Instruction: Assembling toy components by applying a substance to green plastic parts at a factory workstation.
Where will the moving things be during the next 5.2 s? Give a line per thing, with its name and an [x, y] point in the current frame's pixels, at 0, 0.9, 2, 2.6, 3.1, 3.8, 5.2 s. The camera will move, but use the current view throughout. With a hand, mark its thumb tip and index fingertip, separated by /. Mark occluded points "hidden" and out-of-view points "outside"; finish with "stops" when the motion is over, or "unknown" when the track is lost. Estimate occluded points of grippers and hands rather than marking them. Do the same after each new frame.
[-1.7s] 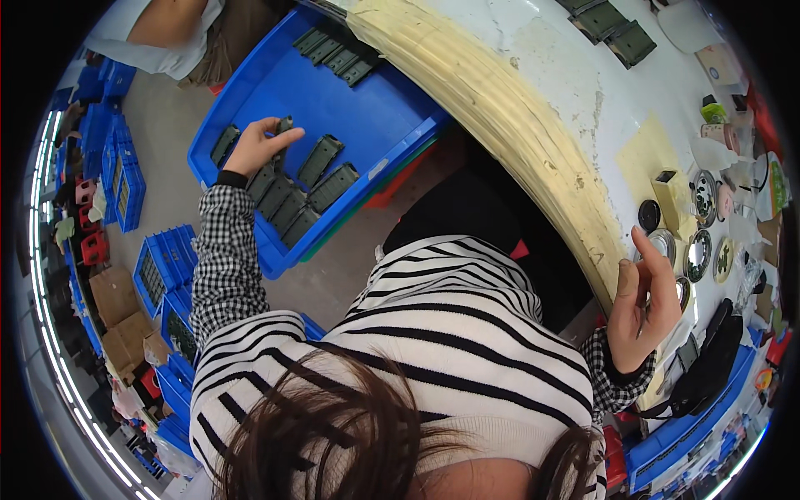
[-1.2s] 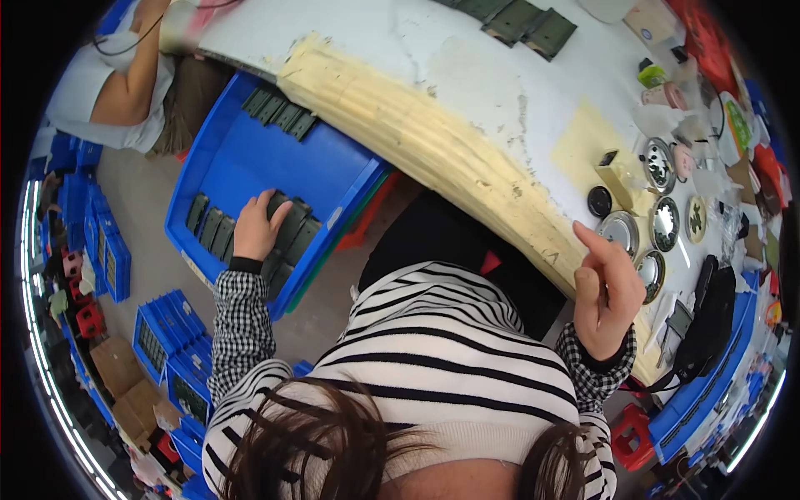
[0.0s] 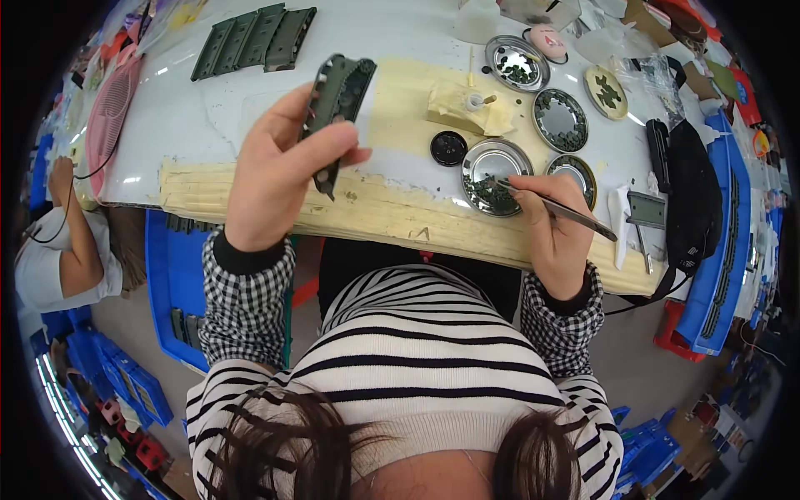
metal tweezers: [562, 210] [524, 207] [495, 273] [498, 266] [530, 177] [549, 225] [507, 226]
green toy tank hull: [336, 119] [432, 230] [422, 219] [422, 218] [339, 178] [358, 159] [378, 165]
left hand: [346, 129]/[347, 81] [416, 180]/[435, 220] [409, 182]/[432, 209] [408, 184]/[434, 196] [327, 182]/[340, 120] [337, 145]/[356, 118] [368, 156]/[384, 133]
right hand: [516, 193]/[518, 183] [498, 198]/[469, 194] [435, 268]/[437, 216] [446, 246]/[443, 209] [487, 157]/[479, 151] [529, 201]/[495, 183] [456, 201]/[441, 186]

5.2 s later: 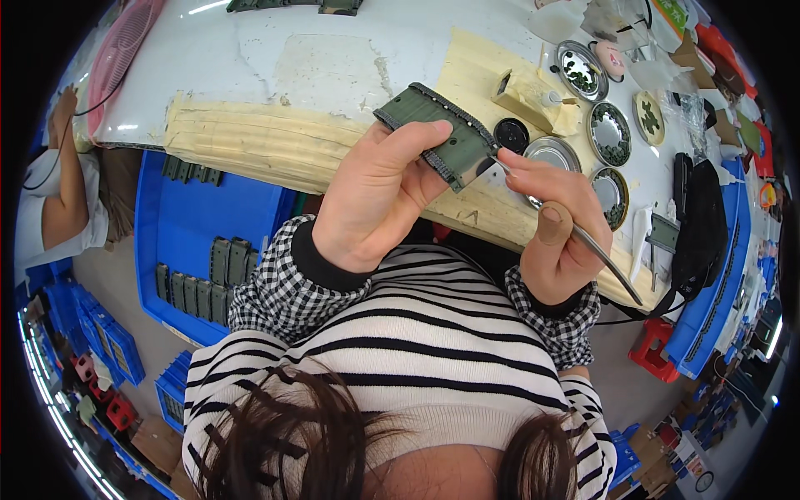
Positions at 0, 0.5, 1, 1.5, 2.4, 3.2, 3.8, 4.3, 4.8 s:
metal tweezers: [575, 229] [569, 238] [575, 272] [572, 271] [604, 215] [600, 220] [565, 273] stops
green toy tank hull: [438, 136] [438, 139] [448, 141] [448, 143] [429, 128] [497, 224] [490, 194] stops
left hand: [439, 124]/[452, 105] [441, 129]/[452, 105] [445, 127]/[460, 93] [442, 130]/[461, 99] [437, 126]/[440, 94] [487, 162]/[497, 214] [476, 149]/[500, 187] stops
right hand: [528, 193]/[516, 174] [516, 202]/[515, 178] [508, 245]/[527, 203] [508, 241]/[521, 200] [570, 189]/[566, 182] [570, 208]/[539, 193] [498, 256]/[518, 202] stops

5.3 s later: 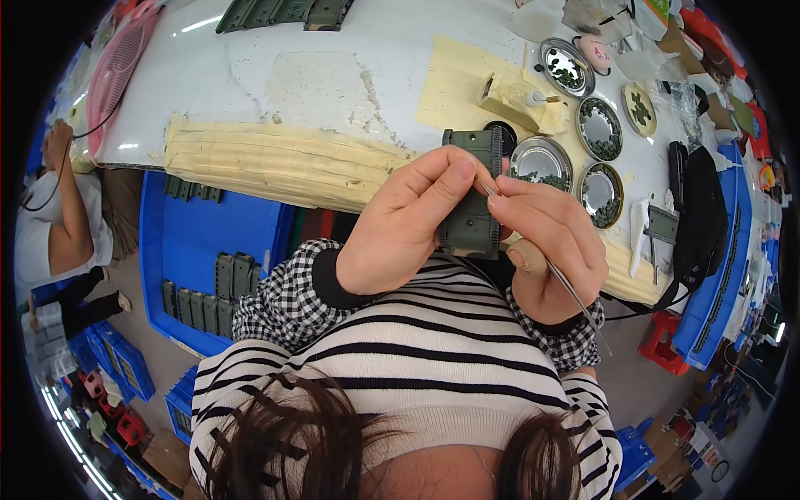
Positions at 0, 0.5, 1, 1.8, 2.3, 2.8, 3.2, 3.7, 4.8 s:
metal tweezers: [551, 267] [571, 178] [617, 249] [560, 250] [561, 247] [558, 251] [550, 270] [547, 280] [569, 223]
green toy tank hull: [471, 194] [397, 140] [392, 144] [425, 147] [428, 149] [431, 148] [431, 146] [432, 147] [416, 94]
left hand: [456, 157]/[490, 188] [413, 144]/[403, 87] [394, 126]/[397, 98] [421, 128]/[434, 111] [423, 130]/[437, 116] [427, 130]/[441, 118] [427, 128]/[442, 112] [428, 129]/[441, 109] [346, 74]/[435, 96]
right hand: [488, 245]/[500, 199] [532, 152]/[523, 146] [581, 208]/[544, 183] [510, 225]/[488, 202] [516, 225]/[492, 200] [514, 230]/[493, 201] [502, 242]/[491, 206] [486, 253]/[487, 215] [537, 191]/[522, 158]

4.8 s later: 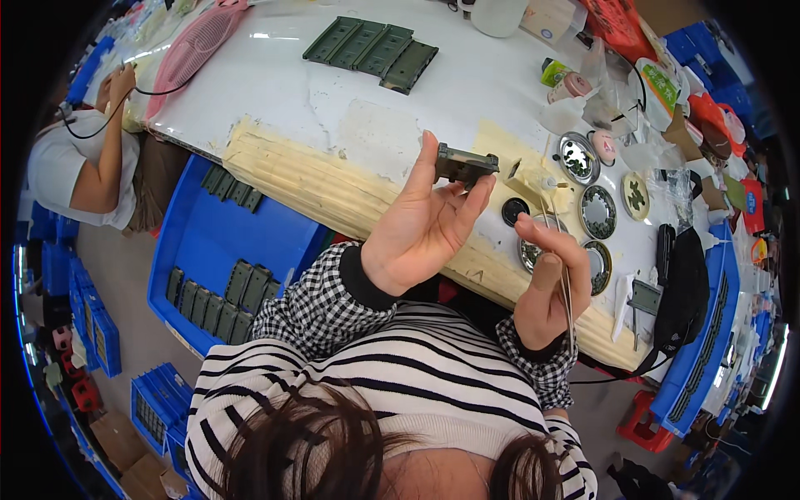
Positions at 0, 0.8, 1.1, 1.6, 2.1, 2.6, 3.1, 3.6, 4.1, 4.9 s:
metal tweezers: [562, 278] [577, 289] [611, 233] [597, 217] [602, 219] [624, 227] [576, 272] [556, 278] [556, 293] [565, 287]
green toy tank hull: [464, 165] [474, 304] [485, 233] [479, 225] [480, 232] [468, 228] [491, 234] [485, 233] [480, 226] [491, 236]
left hand: [415, 136]/[476, 169] [451, 309]/[491, 306] [478, 255]/[482, 230] [480, 245]/[479, 214] [479, 251]/[478, 215] [477, 239]/[466, 170] [497, 234]/[512, 239] [497, 236]/[503, 241] [499, 243]/[499, 243] [491, 254]/[494, 182]
right hand: [542, 252]/[534, 226] [546, 281]/[552, 241] [612, 222]/[612, 199] [597, 212]/[597, 202] [603, 221]/[604, 210] [610, 220]/[614, 212] [526, 248]/[531, 236] [510, 253]/[515, 225] [513, 257]/[521, 236] [541, 237]/[552, 221]

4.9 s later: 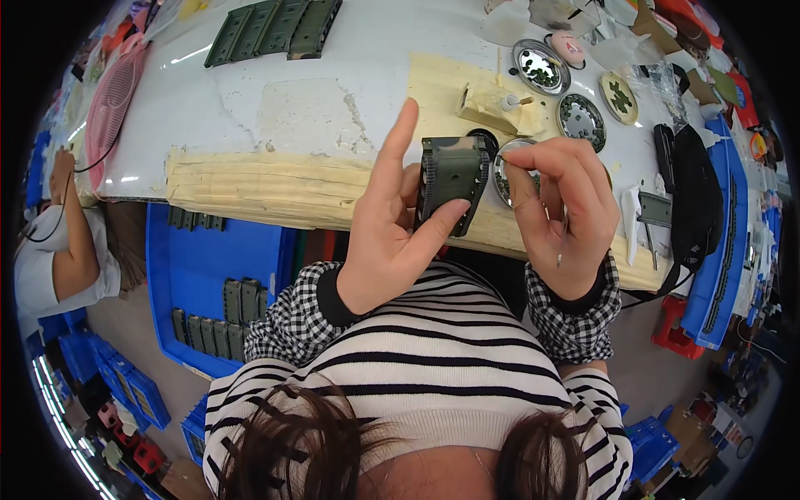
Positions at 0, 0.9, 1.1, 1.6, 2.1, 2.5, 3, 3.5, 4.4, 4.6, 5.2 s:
metal tweezers: [558, 227] [521, 260] [543, 254] [598, 196] [596, 201] [523, 287] [541, 257] [511, 255] [510, 269] [608, 189] [593, 183]
green toy tank hull: [452, 185] [459, 196] [460, 197] [454, 206] [460, 207] [454, 198] [452, 201] [447, 205] [455, 201] [451, 182] [442, 212]
left hand: [458, 205]/[437, 121] [465, 218]/[460, 154] [461, 215]/[461, 152] [463, 217]/[460, 156] [465, 218]/[458, 143] [462, 202]/[472, 201] [459, 203]/[469, 173] [442, 214]/[456, 141] [451, 216]/[463, 138] [450, 186]/[449, 125] [426, 164]/[476, 149]
right hand: [513, 171]/[520, 150] [516, 203]/[506, 157] [515, 199]/[515, 160] [590, 194]/[583, 180] [601, 189]/[599, 178] [504, 226]/[494, 203] [491, 211]/[498, 188] [480, 190]/[479, 165] [487, 212]/[476, 169] [543, 146]/[558, 109] [570, 136]/[557, 121]

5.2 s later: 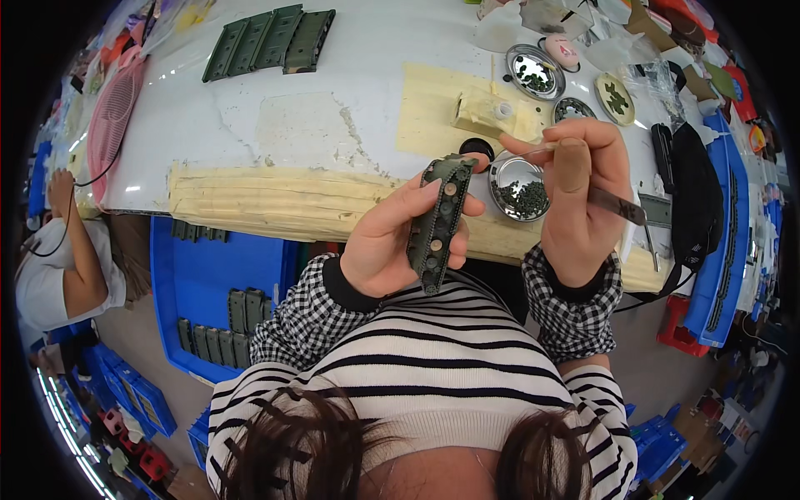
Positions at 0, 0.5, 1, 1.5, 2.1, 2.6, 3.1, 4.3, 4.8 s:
metal tweezers: [588, 191] [576, 191] [536, 143] [563, 194] [591, 166] [556, 142] [601, 224] [581, 202] [588, 205]
green toy tank hull: [440, 222] [441, 226] [434, 182] [430, 213] [425, 199] [436, 190] [229, 135] [230, 147] [230, 147]
green toy tank hull: [309, 41] [309, 41] [309, 41] [309, 41] [309, 41] [309, 41] [309, 41] [366, 179] [424, 207]
left hand: [422, 176]/[472, 159] [426, 181]/[474, 166] [423, 185]/[429, 125] [452, 225]/[468, 156] [442, 217]/[450, 149] [409, 206]/[437, 154] [249, 136]/[215, 124] [358, 155]/[373, 121] [432, 191]/[445, 203]
right hand: [564, 145]/[551, 129] [549, 147]/[535, 136] [525, 107]/[530, 101] [523, 145]/[514, 138] [564, 112]/[552, 108] [538, 108]/[531, 80] [689, 244]/[582, 187] [541, 188]/[541, 184] [553, 190]/[542, 187]

